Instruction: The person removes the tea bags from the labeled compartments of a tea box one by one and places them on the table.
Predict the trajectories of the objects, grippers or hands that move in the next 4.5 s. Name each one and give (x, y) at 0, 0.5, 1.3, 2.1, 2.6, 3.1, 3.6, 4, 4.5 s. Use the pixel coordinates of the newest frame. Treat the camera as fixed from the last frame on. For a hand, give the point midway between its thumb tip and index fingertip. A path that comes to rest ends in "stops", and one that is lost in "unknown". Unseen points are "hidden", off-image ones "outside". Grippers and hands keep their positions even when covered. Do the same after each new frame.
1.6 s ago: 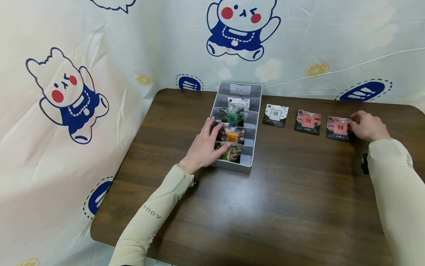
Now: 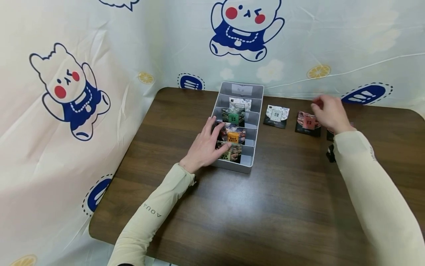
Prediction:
white tea bag: (240, 104) (240, 104) (240, 104) (239, 104) (238, 105) (238, 104) (242, 104) (245, 100) (253, 95)
right hand: (308, 101) (269, 97) (246, 101) (243, 102) (241, 105) (242, 104) (247, 101) (252, 95) (262, 88)

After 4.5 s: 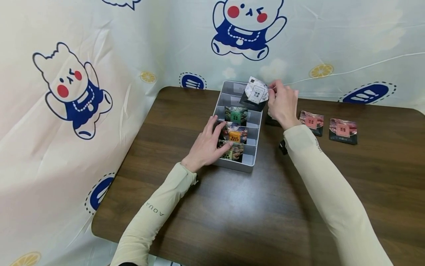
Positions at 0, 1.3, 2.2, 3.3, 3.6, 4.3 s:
white tea bag: (255, 94) (278, 107) (280, 134) (274, 145) (274, 145) (268, 147)
right hand: (264, 87) (289, 98) (286, 124) (281, 138) (281, 138) (280, 134)

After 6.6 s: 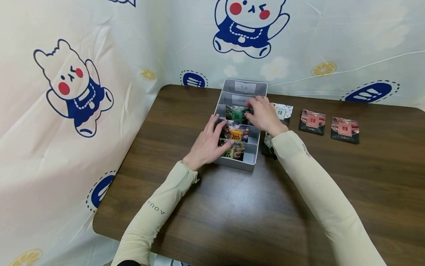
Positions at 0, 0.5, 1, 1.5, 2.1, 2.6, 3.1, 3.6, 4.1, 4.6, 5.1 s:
green tea bag: (237, 115) (236, 116) (236, 116) (238, 116) (242, 116) (246, 116) (249, 112) (256, 105) (268, 109) (287, 126) (308, 149)
right hand: (239, 110) (237, 115) (237, 115) (239, 114) (244, 111) (249, 110) (252, 106) (261, 98) (274, 101) (293, 120) (313, 142)

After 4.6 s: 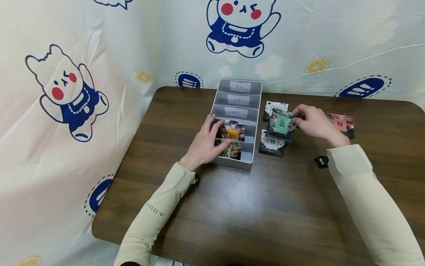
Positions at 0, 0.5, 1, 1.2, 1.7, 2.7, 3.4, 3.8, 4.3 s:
green tea bag: (282, 124) (302, 146) (307, 148) stops
right hand: (287, 117) (308, 139) (313, 141) (311, 141) (311, 141) (294, 130) (242, 122) (229, 124) (228, 124)

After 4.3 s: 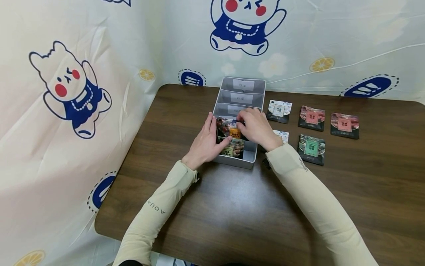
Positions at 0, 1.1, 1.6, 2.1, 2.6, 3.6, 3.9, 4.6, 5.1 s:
orange-label tea bag: (229, 123) (238, 120) (243, 117) (247, 112) (255, 113) (267, 127) (269, 129) (283, 132) (310, 136)
right hand: (231, 123) (241, 114) (248, 108) (254, 103) (263, 103) (272, 116) (273, 118) (288, 120) (316, 123)

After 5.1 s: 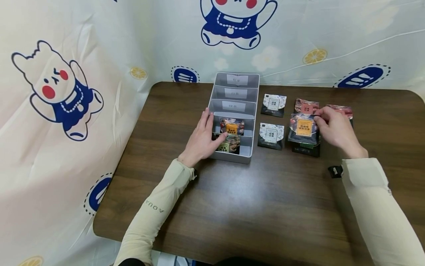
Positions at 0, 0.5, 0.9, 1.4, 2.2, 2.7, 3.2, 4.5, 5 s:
orange-label tea bag: (304, 129) (329, 134) (340, 142) (344, 150) stops
right hand: (311, 116) (335, 121) (346, 129) (351, 138) (349, 141) (350, 141) (347, 136) (241, 125) (236, 124)

